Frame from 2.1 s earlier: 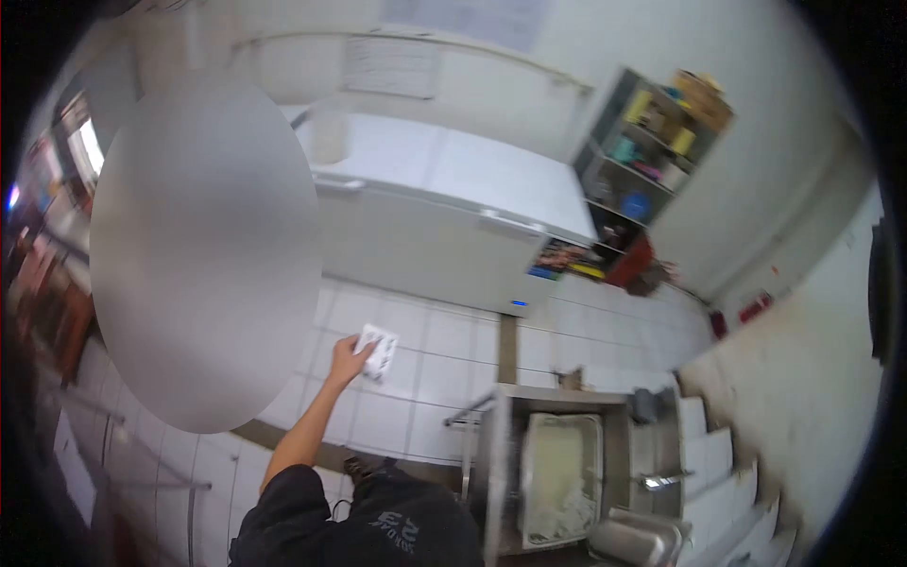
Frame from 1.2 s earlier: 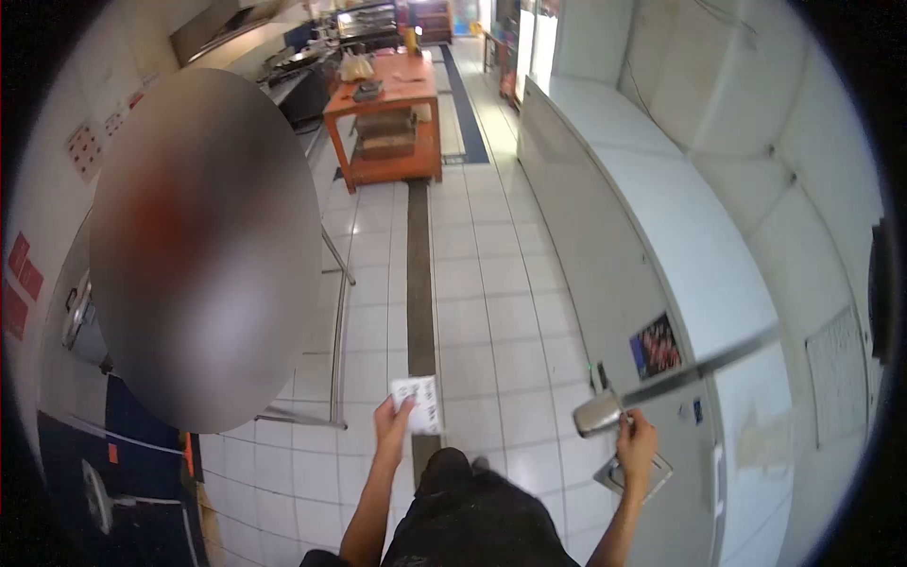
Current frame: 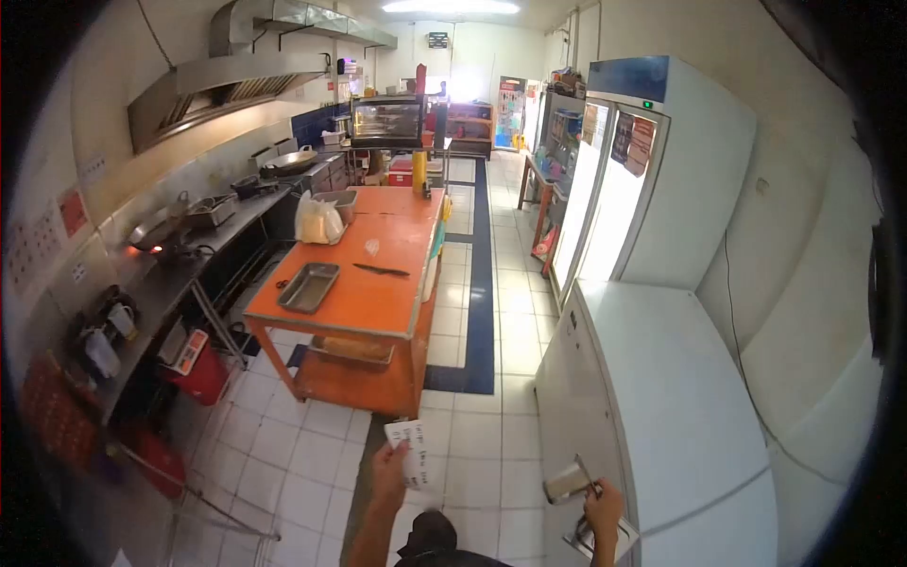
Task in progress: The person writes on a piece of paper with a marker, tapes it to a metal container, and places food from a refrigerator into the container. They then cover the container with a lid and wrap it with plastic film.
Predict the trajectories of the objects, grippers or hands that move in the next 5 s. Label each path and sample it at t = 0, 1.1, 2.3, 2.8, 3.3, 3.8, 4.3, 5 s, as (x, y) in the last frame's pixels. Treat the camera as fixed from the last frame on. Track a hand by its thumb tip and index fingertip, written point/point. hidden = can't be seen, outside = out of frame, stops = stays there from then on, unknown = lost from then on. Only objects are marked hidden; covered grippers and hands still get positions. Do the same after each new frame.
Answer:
white handwritten paper label: (407, 452) (417, 224) (405, 225) (409, 210) (418, 202) (407, 227) stops
small steel container: (568, 482) (446, 207) (407, 215) stops
small steel lid: (598, 539) (473, 212) (426, 222) (415, 213) stops
left hand: (404, 442)/(412, 435) (416, 224)/(419, 223) (400, 222)/(400, 225) (405, 213)/(405, 215) (402, 200)/(401, 201) (392, 228)/(391, 230) (389, 225)/(389, 226) (392, 222)/(391, 222)
right hand: (594, 489)/(598, 486) (451, 208)/(449, 205) (417, 206)/(420, 212) (418, 204)/(415, 205) (425, 202)/(426, 204) (420, 224)/(419, 225) stops

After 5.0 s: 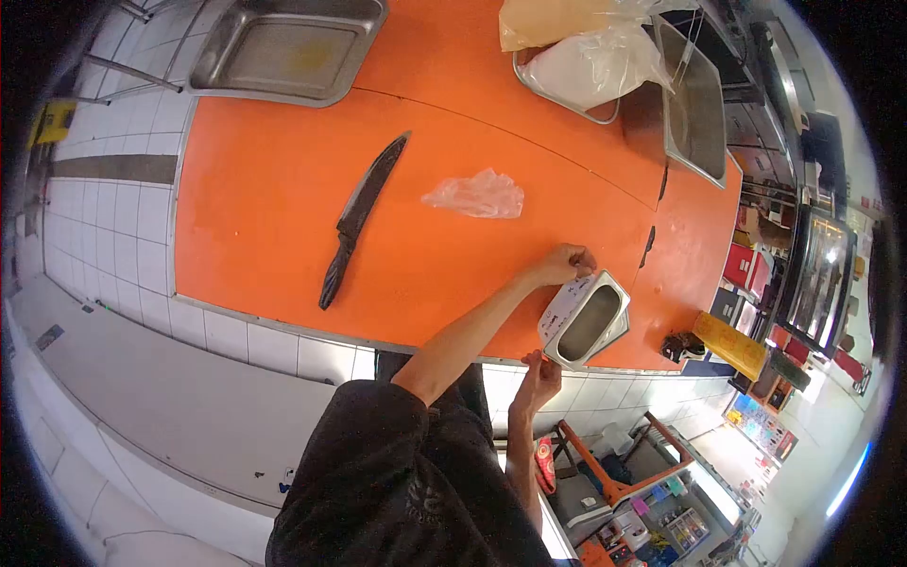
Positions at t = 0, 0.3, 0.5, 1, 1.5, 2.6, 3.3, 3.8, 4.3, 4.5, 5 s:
small steel container: (588, 322) (588, 323) (591, 325) (594, 331) (597, 332) (609, 342) (583, 368) (565, 391) (588, 399) (602, 507) hidden
glass fridge door with dark posters: (371, 564) (371, 564) (371, 564) (371, 564) (371, 564) (371, 564) (371, 564) (371, 564) outside outside hidden
left hand: (590, 269)/(593, 265) (596, 270)/(598, 267) (600, 274)/(601, 269) (604, 283)/(605, 279) (613, 288)/(612, 285) (614, 317)/(610, 318) (570, 332)/(568, 330) (566, 361)/(564, 343) (589, 384)/(590, 376) (603, 492)/(604, 484) unknown
right hand: (540, 347)/(540, 348) (545, 351)/(544, 350) (550, 352)/(552, 349) (567, 356)/(576, 354) (571, 364)/(582, 355) (589, 380)/(588, 378) (600, 363)/(593, 358) (585, 470)/(587, 465) outside outside unknown

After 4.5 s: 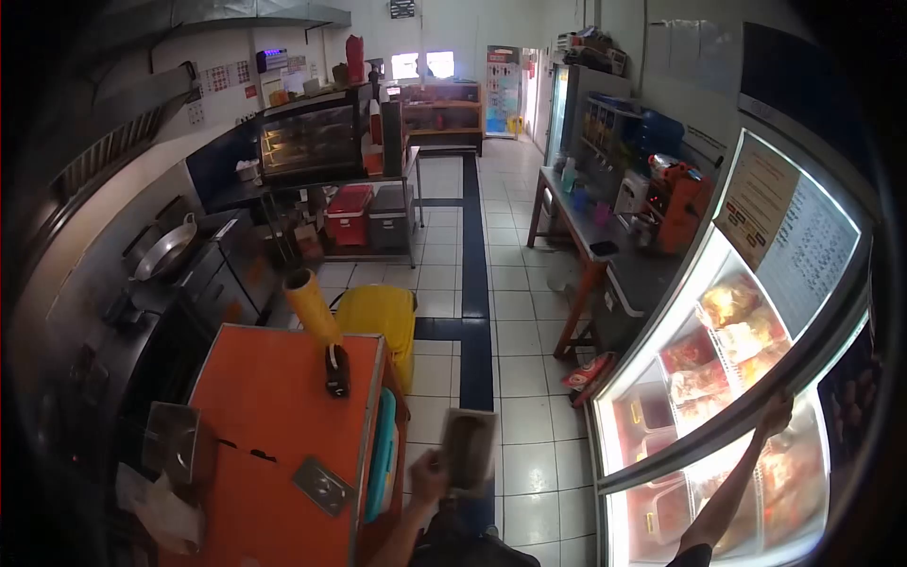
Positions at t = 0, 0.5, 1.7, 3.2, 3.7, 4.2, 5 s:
small steel container: (468, 451) hidden (672, 566) (716, 512) (475, 449) (338, 553) (313, 558)
plastic bag of brown food: hidden hidden (860, 357) (765, 477) (431, 467) (312, 566) (303, 560)

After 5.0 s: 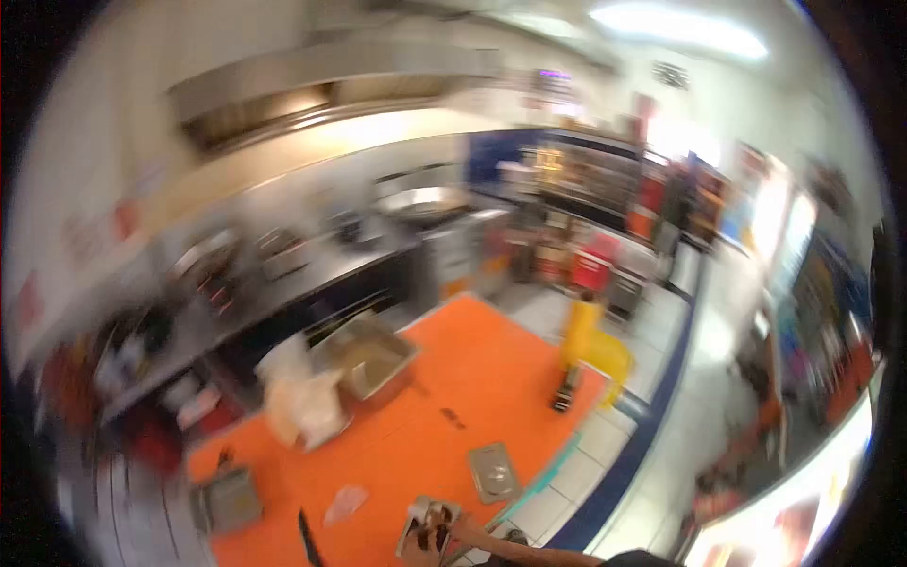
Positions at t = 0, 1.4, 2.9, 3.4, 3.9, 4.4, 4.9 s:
left hand: (437, 520)/(424, 515) (450, 521)/(443, 523) (447, 521)/(440, 531) (442, 520)/(434, 528) (433, 524)/(427, 526) (442, 519)/(431, 518) (432, 526)/(425, 533)
right hand: (441, 513)/(446, 496) (466, 510)/(461, 506) (461, 516)/(459, 510) (461, 514)/(460, 509) (458, 516)/(456, 509) (458, 520)/(452, 516) (456, 515)/(464, 505)

